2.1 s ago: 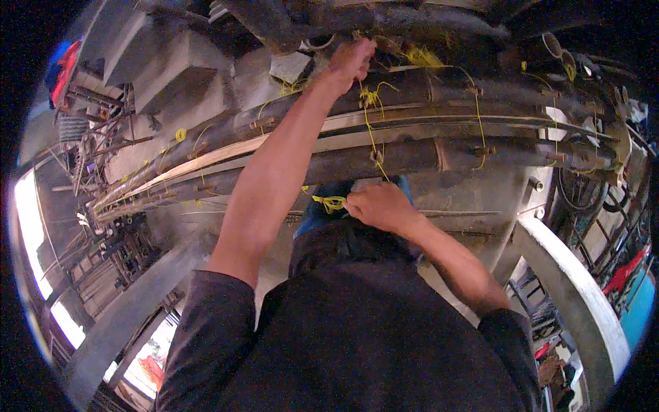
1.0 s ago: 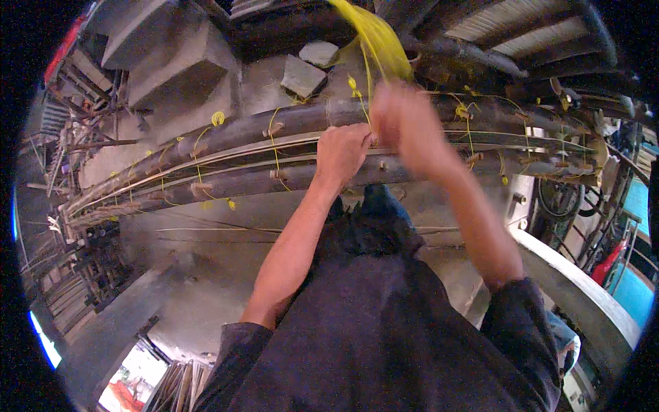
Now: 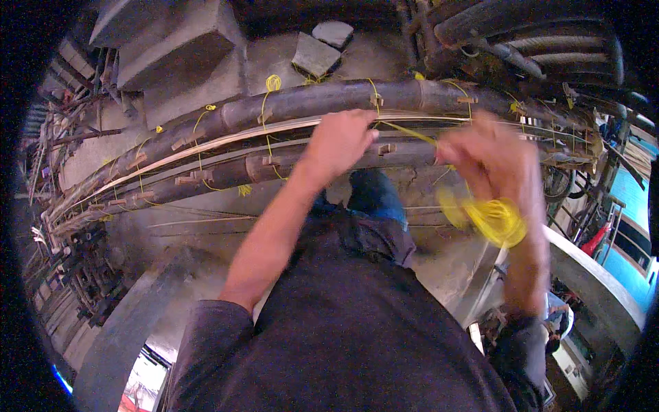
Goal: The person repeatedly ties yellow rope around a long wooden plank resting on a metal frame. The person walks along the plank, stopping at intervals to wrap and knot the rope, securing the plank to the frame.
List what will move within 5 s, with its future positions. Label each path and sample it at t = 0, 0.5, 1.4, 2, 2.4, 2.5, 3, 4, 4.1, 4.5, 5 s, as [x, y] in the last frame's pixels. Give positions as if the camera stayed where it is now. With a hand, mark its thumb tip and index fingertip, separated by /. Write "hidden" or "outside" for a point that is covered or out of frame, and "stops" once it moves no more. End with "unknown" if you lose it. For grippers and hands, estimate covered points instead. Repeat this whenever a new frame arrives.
yellow rope with bundled ends: [479, 206] [367, 50] [370, 116] stops
yellow rope with bundled ends: [265, 129] [265, 129] [268, 135] [220, 135] [261, 141] [265, 133] [242, 137] stops
yellow rope with bundled ends: [198, 149] [198, 149] [198, 149] [198, 149] [198, 149] [198, 149] [198, 149] [179, 157] [192, 152] [221, 143] [282, 158]
left hand: [378, 123]/[368, 115] [369, 123]/[362, 122] [270, 89]/[269, 89] [271, 131]/[267, 131] [280, 62]/[279, 77] [260, 33]/[267, 46] [261, 135]/[265, 127] [158, 107]/[168, 134] [191, 75]/[191, 97] [240, 80]/[241, 81] [268, 134]/[272, 128]
right hand: [417, 153]/[412, 146] [357, 106]/[363, 118] [282, 196]/[284, 190] [238, 129]/[235, 115] [258, 209]/[253, 203] [256, 211]/[249, 203] [281, 212]/[281, 217] [200, 212]/[192, 206] [200, 214]/[195, 208] [199, 212]/[191, 204] [296, 175]/[300, 172]

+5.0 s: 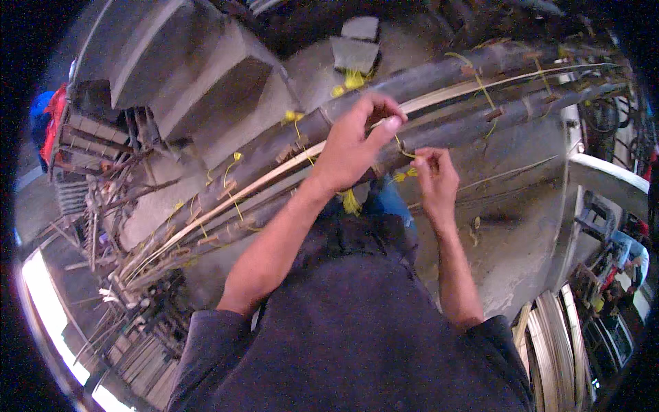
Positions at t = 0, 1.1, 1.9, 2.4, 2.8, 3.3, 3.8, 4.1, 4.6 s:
yellow rope with bundled ends: [402, 147] [214, 212] [214, 212] hidden hidden hidden hidden hidden hidden
yellow rope with bundled ends: [304, 144] [317, 263] [309, 170] [309, 170] hidden hidden hidden hidden hidden
yellow rope with bundled ends: hidden [210, 220] [246, 201] [234, 207] [234, 207] [234, 207] [234, 207] hidden hidden
yellow rope with bundled ends: hidden [180, 236] [180, 236] [180, 236] [168, 209] [225, 213] [225, 213] hidden hidden
yellow rope with bundled ends: hidden hidden hidden hidden [160, 255] [206, 223] [217, 213] hidden hidden
left hand: [402, 119]/[397, 114] [242, 201]/[243, 191] [218, 148]/[230, 159] [186, 160]/[197, 155] [216, 217]/[217, 214] [193, 220]/[200, 222] [175, 160]/[185, 151] [158, 251]/[165, 242] [137, 235]/[147, 244]
right hand: [419, 162]/[420, 159] [224, 250]/[226, 248] [259, 232]/[246, 226] [241, 262]/[247, 242] [139, 220]/[139, 205] [227, 263]/[225, 258] [222, 289]/[218, 270] [159, 268]/[161, 263] [165, 256]/[161, 248]

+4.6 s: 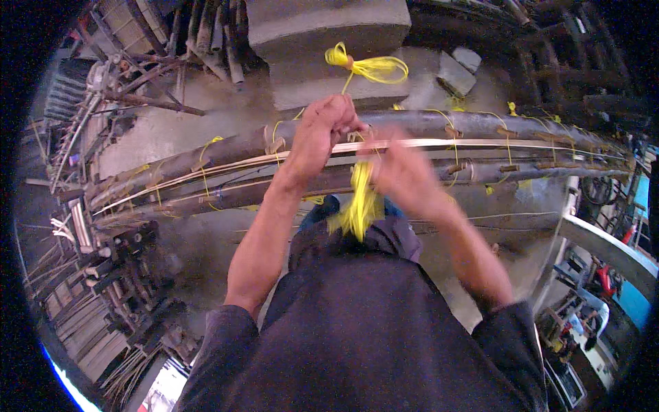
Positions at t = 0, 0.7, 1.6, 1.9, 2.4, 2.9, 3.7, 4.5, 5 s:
yellow rope with bundled ends: [360, 144] [375, 153] hidden hidden hidden hidden hidden hidden hidden
yellow rope with bundled ends: [276, 149] [276, 149] [207, 141] [276, 154] [276, 163] [273, 140] [273, 140] [273, 140] hidden
yellow rope with bundled ends: [204, 175] [204, 175] [204, 175] [204, 175] [204, 175] [204, 175] [176, 140] [211, 172] [147, 190]
left hand: [344, 92]/[342, 121] [302, 70]/[303, 69] [289, 150]/[290, 136] [298, 144]/[296, 138] [285, 94]/[286, 106] [203, 102]/[213, 97] [214, 162]/[213, 157] [230, 100]/[234, 110] [162, 136]/[172, 129]
right hand: [367, 159]/[357, 144] [436, 164]/[431, 157] [248, 168]/[246, 158] [283, 80]/[294, 87] [266, 217]/[273, 216] [269, 173]/[273, 168] [206, 121]/[217, 116] [226, 229]/[222, 222] [215, 158]/[218, 152]

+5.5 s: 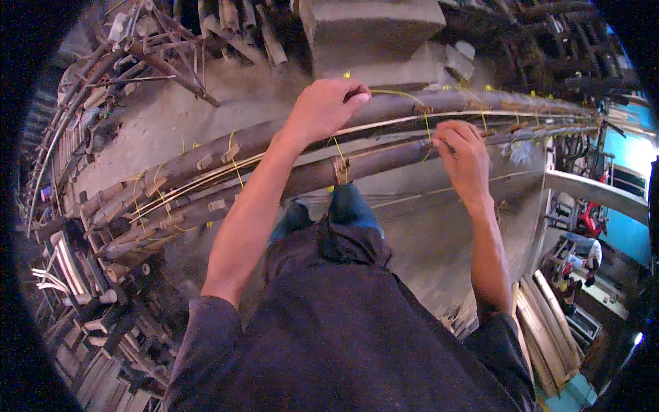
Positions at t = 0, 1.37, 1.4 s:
yellow rope with bundled ends: [339, 149] [311, 96] [291, 72]
left hand: [364, 96]/[360, 93] [328, 133]/[322, 128] [321, 136]/[315, 133]
right hand: [440, 133]/[439, 128] [305, 81]/[307, 88] [304, 97]/[307, 103]

